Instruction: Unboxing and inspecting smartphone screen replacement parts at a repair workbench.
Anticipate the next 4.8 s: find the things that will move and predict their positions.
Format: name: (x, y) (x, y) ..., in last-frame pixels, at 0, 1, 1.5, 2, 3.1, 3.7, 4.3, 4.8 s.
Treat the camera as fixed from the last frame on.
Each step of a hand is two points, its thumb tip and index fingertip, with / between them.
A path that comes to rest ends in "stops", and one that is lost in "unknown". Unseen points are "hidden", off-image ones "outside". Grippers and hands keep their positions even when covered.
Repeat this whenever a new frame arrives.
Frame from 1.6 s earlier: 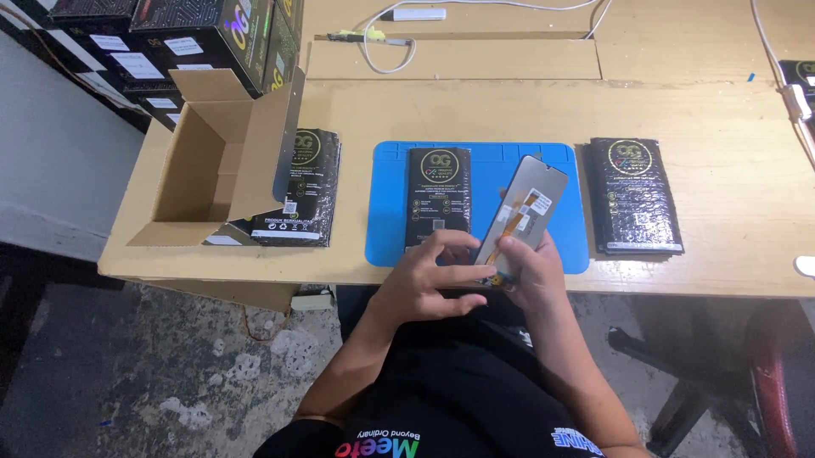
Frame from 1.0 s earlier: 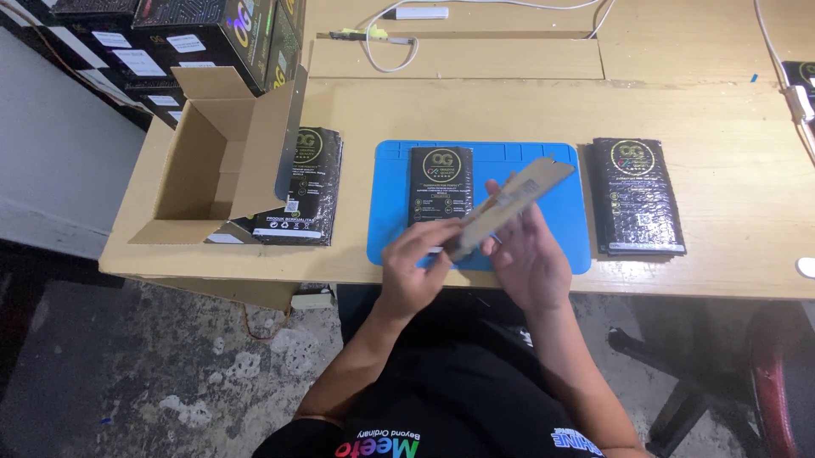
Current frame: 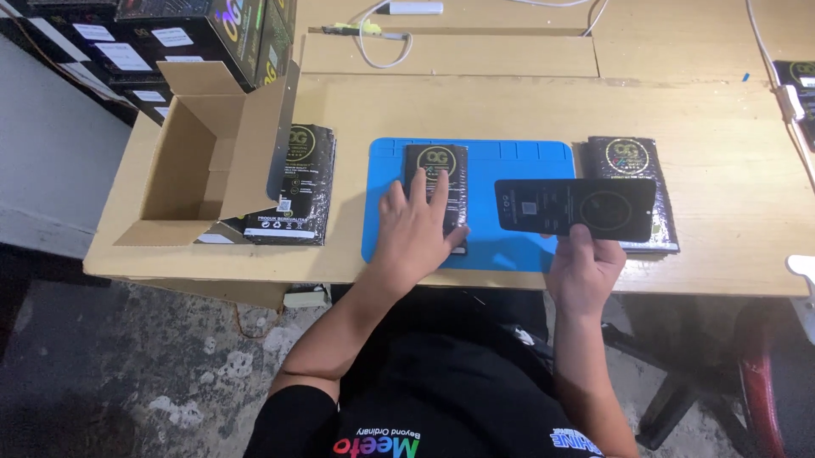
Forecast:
phone screen with printed film: (574, 209) (575, 215) (564, 210) (552, 203) hidden hidden hidden hidden
black bubble pouch with gold logo: (436, 197) (431, 233) (436, 229) (472, 226) (572, 171) (638, 188) (626, 193) (628, 194)
left hand: (462, 231)/(443, 174) (434, 264)/(470, 197) (440, 260)/(478, 187) (494, 261)/(495, 174) (497, 266)/(459, 173) (461, 256)/(467, 228) (430, 263)/(440, 253) (295, 255)/(295, 218)
right hand: (571, 229)/(570, 209) (588, 231)/(583, 219) (573, 230)/(564, 229) (548, 243)/(549, 196) (604, 238)/(631, 204) (657, 224)/(658, 205) (595, 243)/(643, 204) (618, 247)/(636, 240)

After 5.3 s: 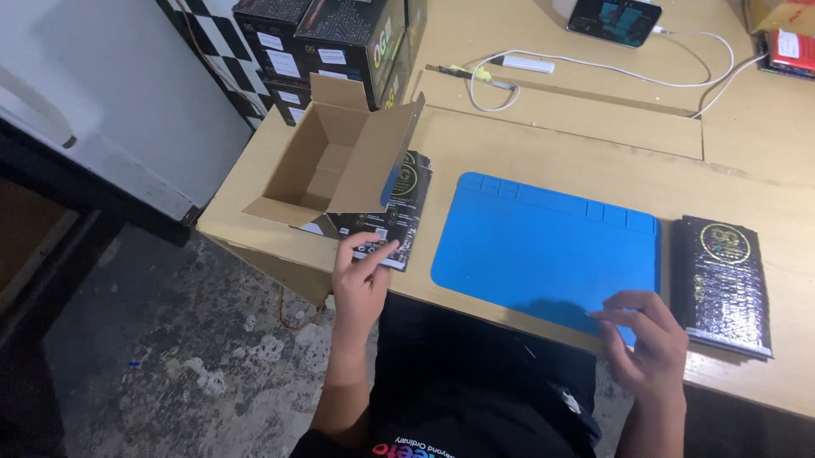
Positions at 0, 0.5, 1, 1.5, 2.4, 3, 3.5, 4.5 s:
black bubble pouch with gold logo: (396, 211) (542, 271) (549, 273) (546, 277) (545, 269) (532, 223) (554, 253) (596, 227)
phone screen with printed film: hidden hidden hidden hidden (610, 289) (657, 246) (664, 244) (582, 280)
left hand: (378, 258)/(396, 244) (468, 294)/(494, 304) (513, 316)/(517, 242) (501, 307)/(515, 239) (488, 281)/(507, 232) (505, 263)/(466, 197) (484, 278)/(505, 264) (513, 295)/(510, 244)
right hand: (608, 317)/(594, 318) (637, 306)/(629, 270) (603, 309)/(613, 301) (601, 307)/(604, 281) (603, 315)/(587, 304) (689, 293)/(679, 279) (684, 296)/(680, 286) (638, 312)/(627, 296)

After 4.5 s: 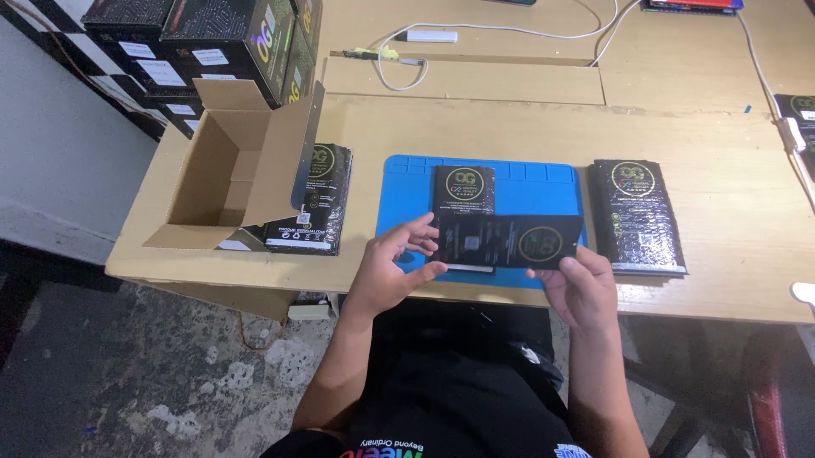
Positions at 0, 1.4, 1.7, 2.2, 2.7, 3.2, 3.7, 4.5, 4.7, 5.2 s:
phone screen with printed film: (508, 240) (486, 231) (475, 217) (465, 216) (466, 216) (469, 221) (471, 224) (469, 227) (469, 228) (472, 234)
left hand: (445, 270)/(434, 221) (437, 267)/(436, 245) (429, 258)/(427, 240) (415, 243)/(415, 230) (408, 243)/(407, 223) (408, 243)/(407, 221) (415, 244)/(415, 225) (415, 245)/(418, 227) (413, 246)/(416, 228) (416, 252)/(418, 232)
right hand: (562, 260)/(549, 248) (531, 259)/(535, 257) (518, 268)/(518, 268) (530, 263)/(524, 267) (538, 260)/(533, 267) (537, 267)/(534, 271) (539, 269)/(536, 276) (542, 267)/(537, 274) (542, 265)/(538, 271) (543, 257)/(539, 263)

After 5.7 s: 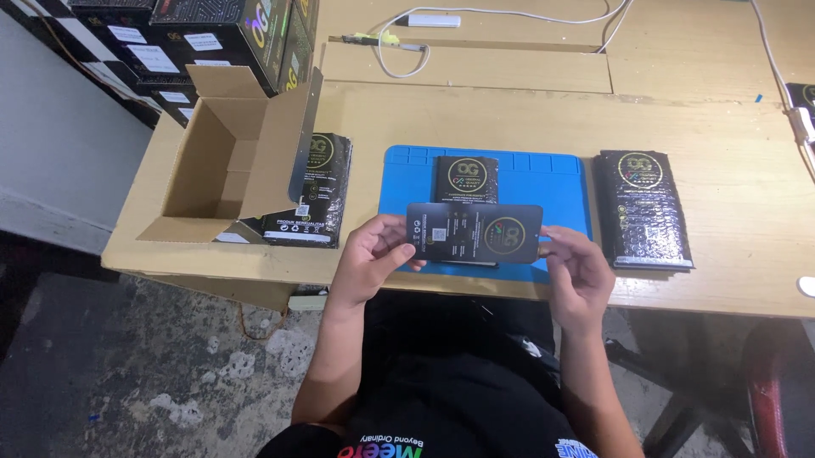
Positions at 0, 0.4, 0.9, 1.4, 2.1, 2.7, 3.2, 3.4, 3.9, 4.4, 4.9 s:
phone screen with printed film: (474, 234) (471, 239) (465, 249) (467, 254) (474, 262) (477, 264) (477, 261) (477, 262) (478, 262) (484, 263) (479, 268)
left hand: (414, 247)/(417, 227) (412, 251)/(418, 225) (406, 254)/(421, 228) (409, 242)/(426, 235) (413, 235)/(434, 238) (411, 243)/(423, 247) (419, 246)/(432, 248) (418, 246)/(431, 247) (422, 249)/(434, 247) (435, 259)/(444, 255) (432, 254)/(443, 251)
right hand: (552, 253)/(551, 239) (543, 257)/(538, 257) (538, 265)/(532, 267) (540, 270)/(536, 271) (549, 264)/(543, 265) (558, 254)/(551, 259) (558, 254)/(551, 258) (556, 255)/(551, 259) (560, 255)/(554, 259) (567, 262)/(562, 271) (562, 282)/(559, 290)

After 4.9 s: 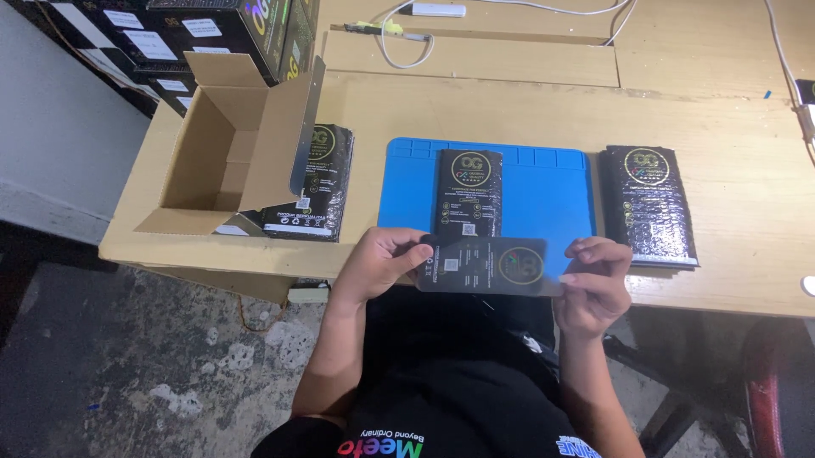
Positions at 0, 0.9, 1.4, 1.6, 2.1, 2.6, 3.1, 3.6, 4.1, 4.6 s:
phone screen with printed film: (483, 263) (476, 261) (475, 261) (473, 261) (471, 265) (471, 265) (469, 238) (448, 182) (448, 186) (454, 188)
left hand: (435, 249)/(446, 246) (427, 244)/(435, 246) (431, 244)/(438, 247) (430, 241)/(437, 245) (430, 243)/(437, 248) (427, 241)/(435, 246) (416, 234)/(424, 233) (418, 233)/(410, 215) (421, 243)/(410, 221) (422, 246)/(410, 222)
right hand: (566, 279)/(563, 286) (557, 286)/(554, 297) (557, 285)/(553, 297) (557, 290)/(554, 299) (552, 292)/(548, 302) (552, 289)/(549, 301) (585, 257)/(584, 263) (468, 291)/(458, 239) (444, 278)/(432, 222) (532, 219)/(536, 167)

